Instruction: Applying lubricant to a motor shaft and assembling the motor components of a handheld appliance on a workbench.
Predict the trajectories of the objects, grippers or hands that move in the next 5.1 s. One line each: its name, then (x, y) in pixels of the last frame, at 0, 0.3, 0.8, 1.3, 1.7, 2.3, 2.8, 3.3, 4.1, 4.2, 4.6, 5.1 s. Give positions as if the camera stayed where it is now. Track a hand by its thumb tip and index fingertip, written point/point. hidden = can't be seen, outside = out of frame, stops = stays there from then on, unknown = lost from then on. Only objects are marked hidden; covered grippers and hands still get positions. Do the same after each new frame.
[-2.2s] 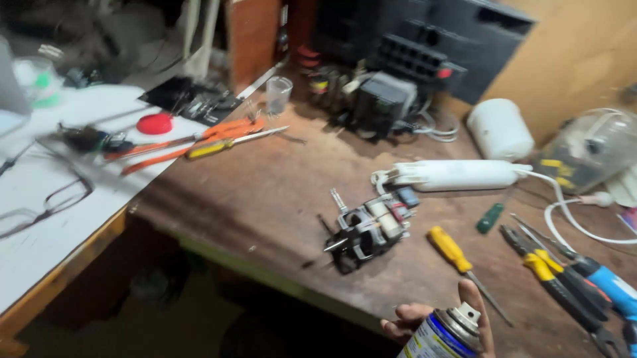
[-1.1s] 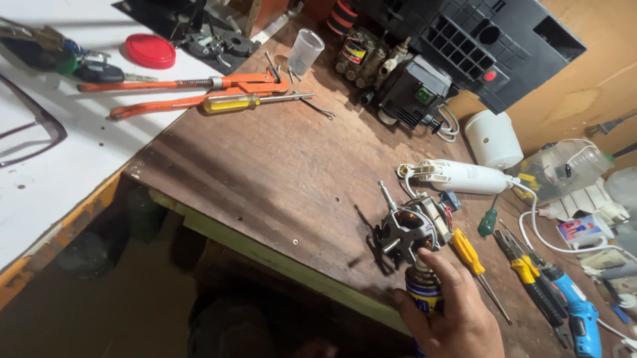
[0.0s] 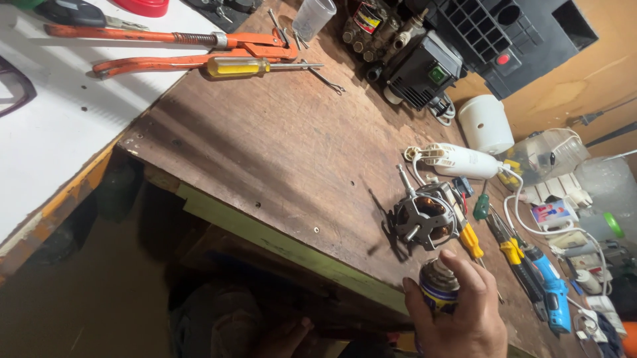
blue WD-40 spray can: (440, 293) (435, 298) (430, 301) (437, 297) (446, 299) (431, 306) (377, 146) stops
electric motor body with shaft: (438, 209) (438, 209) (438, 209) (438, 209) (438, 209) (438, 209) (422, 201) (417, 205) (423, 198) stops
silver motor end cover: (422, 220) (422, 220) (422, 220) (422, 220) (422, 220) (422, 220) (422, 220) (414, 215) (423, 205) (416, 203) stops
left hand: (306, 318)/(316, 329) (301, 318)/(311, 327) (302, 321)/(308, 320) (300, 319)/(310, 328) (305, 323)/(310, 328) (380, 327)/(386, 297) (387, 180)/(353, 137) (403, 248)/(407, 201) (421, 241)/(426, 191) (423, 238)/(410, 179) (409, 237)/(427, 192) (431, 235)/(402, 187)
right hand: (407, 281)/(450, 255) (409, 279)/(451, 252) (411, 271)/(445, 245) (413, 269)/(442, 239) (415, 277)/(440, 239) (405, 322)/(448, 264) (437, 246)/(433, 174) (429, 244)/(435, 175) (440, 239)/(440, 169) stops

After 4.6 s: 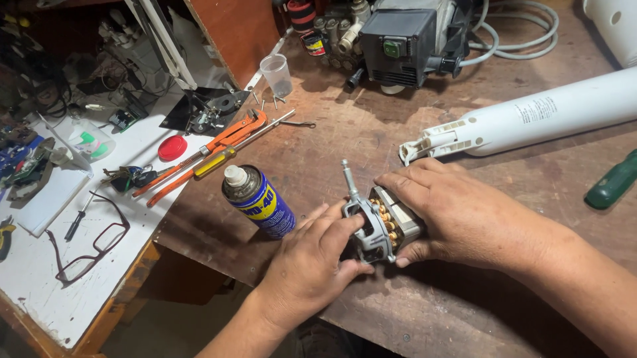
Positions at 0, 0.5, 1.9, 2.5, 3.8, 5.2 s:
blue WD-40 spray can: (259, 202) (259, 202) (257, 192) (327, 331) (348, 320) (246, 181)
electric motor body with shaft: (395, 219) (395, 218) (403, 217) (403, 231) (402, 233) (407, 237)
silver motor end cover: (367, 229) (367, 232) (375, 229) (375, 246) (374, 249) (375, 256)
left hand: (369, 270)/(357, 218) (381, 269)/(351, 214) (279, 195)/(225, 173) (345, 339)/(317, 278) (376, 316)/(337, 286) (402, 319)/(366, 198)
right hand: (397, 272)/(379, 185) (394, 274)/(378, 186) (401, 269)/(380, 184) (409, 289)/(374, 201) (407, 292)/(375, 204) (404, 292)/(378, 199)

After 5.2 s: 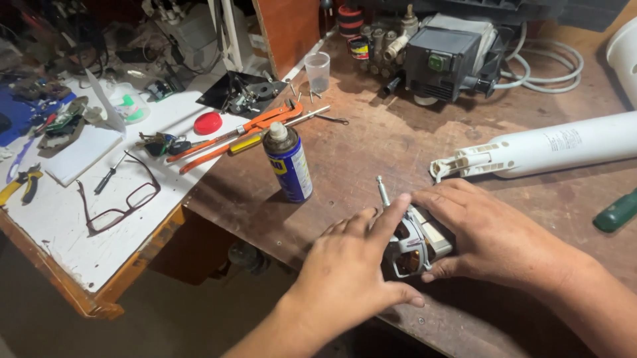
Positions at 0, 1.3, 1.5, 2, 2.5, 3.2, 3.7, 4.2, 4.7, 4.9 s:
electric motor body with shaft: (432, 237) (425, 232) (426, 232) (424, 233) (423, 232) (427, 236) (426, 235) (420, 238) (452, 210) (453, 205)
silver motor end cover: (406, 247) (396, 246) (389, 242) (386, 242) (388, 238) (391, 250) (392, 252) (378, 248) (310, 252) (333, 271)
left hand: (423, 308)/(404, 194) (404, 285)/(391, 206) (414, 278)/(377, 208) (411, 274)/(373, 215) (425, 272)/(394, 227) (390, 274)/(374, 237) (411, 292)/(383, 212) (409, 280)/(373, 226) (325, 269)/(312, 211) (361, 305)/(333, 227)
right hand: (424, 286)/(410, 198) (425, 287)/(409, 201) (427, 286)/(410, 203) (429, 286)/(409, 203) (425, 283)/(409, 200) (433, 289)/(409, 205) (434, 286)/(413, 200) (431, 286)/(410, 200) (448, 250)/(436, 193) (460, 250)/(444, 174)

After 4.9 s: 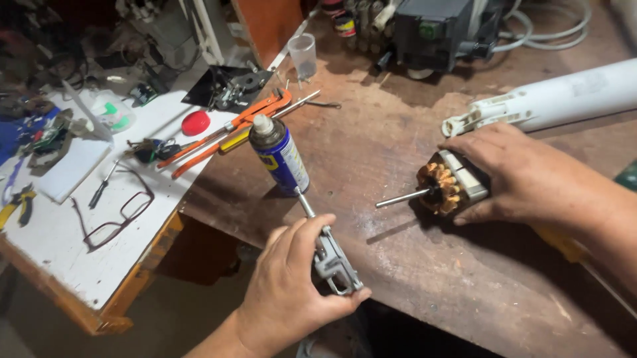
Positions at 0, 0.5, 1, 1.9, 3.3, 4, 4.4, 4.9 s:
electric motor body with shaft: (455, 182) (456, 198) (461, 196) (460, 200) (464, 214) stops
silver motor end cover: (334, 264) (342, 239) (347, 230) (342, 195) stops
left hand: (366, 295)/(329, 219) (362, 281)/(346, 204) (360, 271)/(346, 199) (391, 231)/(388, 210) (417, 236)/(417, 226) (425, 235)/(423, 226) (440, 221)/(443, 235) (426, 211)/(422, 214)
right hand: (466, 228)/(443, 150) (470, 241)/(447, 161) (473, 238)/(448, 162) (468, 244)/(452, 160) (472, 262)/(455, 176) stops

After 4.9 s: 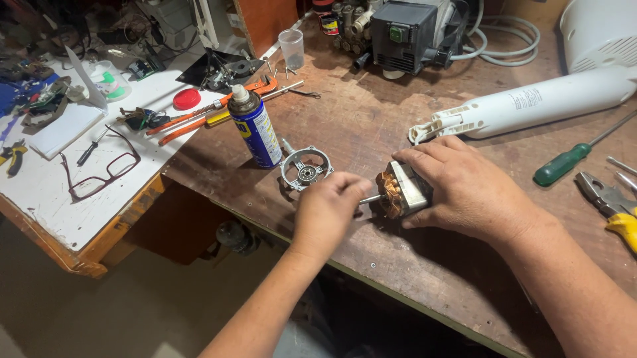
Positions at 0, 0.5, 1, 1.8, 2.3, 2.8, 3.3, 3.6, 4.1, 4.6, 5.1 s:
electric motor body with shaft: (404, 189) (403, 189) (405, 189) (403, 192) (399, 191) (400, 193) (403, 191) (401, 190) (418, 185) (401, 181) (403, 180)
left hand: (368, 183)/(368, 189) (366, 201)/(366, 202) (321, 209)/(322, 214) (344, 217)/(338, 210) (321, 211)/(306, 208) (313, 206)/(306, 189) (298, 197)/(301, 195) (300, 209)/(305, 188) (427, 232)/(403, 152) (397, 219)/(398, 149) (399, 217)/(397, 153)
right hand: (407, 231)/(397, 155) (407, 231)/(398, 154) (404, 231)/(399, 156) (405, 236)/(398, 158) (399, 235)/(395, 159) (400, 235)/(394, 159) (401, 230)/(397, 153) (404, 231)/(397, 151) (467, 211)/(472, 159) (436, 218)/(450, 149) (421, 217)/(436, 151)

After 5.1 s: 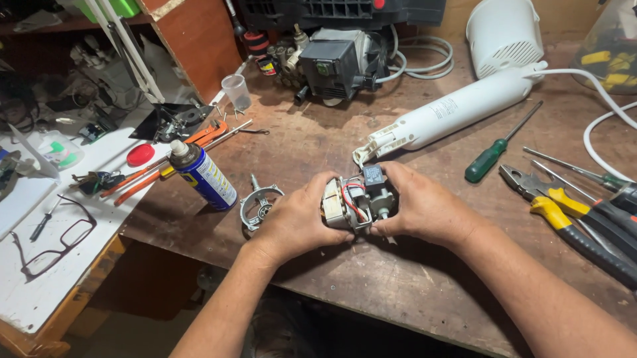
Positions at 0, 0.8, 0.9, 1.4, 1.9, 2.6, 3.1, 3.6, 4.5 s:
left hand: (347, 238)/(337, 177) (345, 236)/(335, 177) (345, 237)/(335, 178) (348, 240)/(332, 183) (352, 243)/(333, 184) (350, 243)/(333, 187) (347, 239)/(330, 183) (339, 248)/(336, 186) (347, 239)/(340, 187)
right hand: (368, 234)/(372, 169) (405, 203)/(394, 165) (392, 220)/(382, 157) (361, 241)/(354, 170) (358, 235)/(350, 176) (378, 206)/(367, 171) (365, 229)/(366, 163) (367, 231)/(365, 184) (372, 212)/(362, 170)

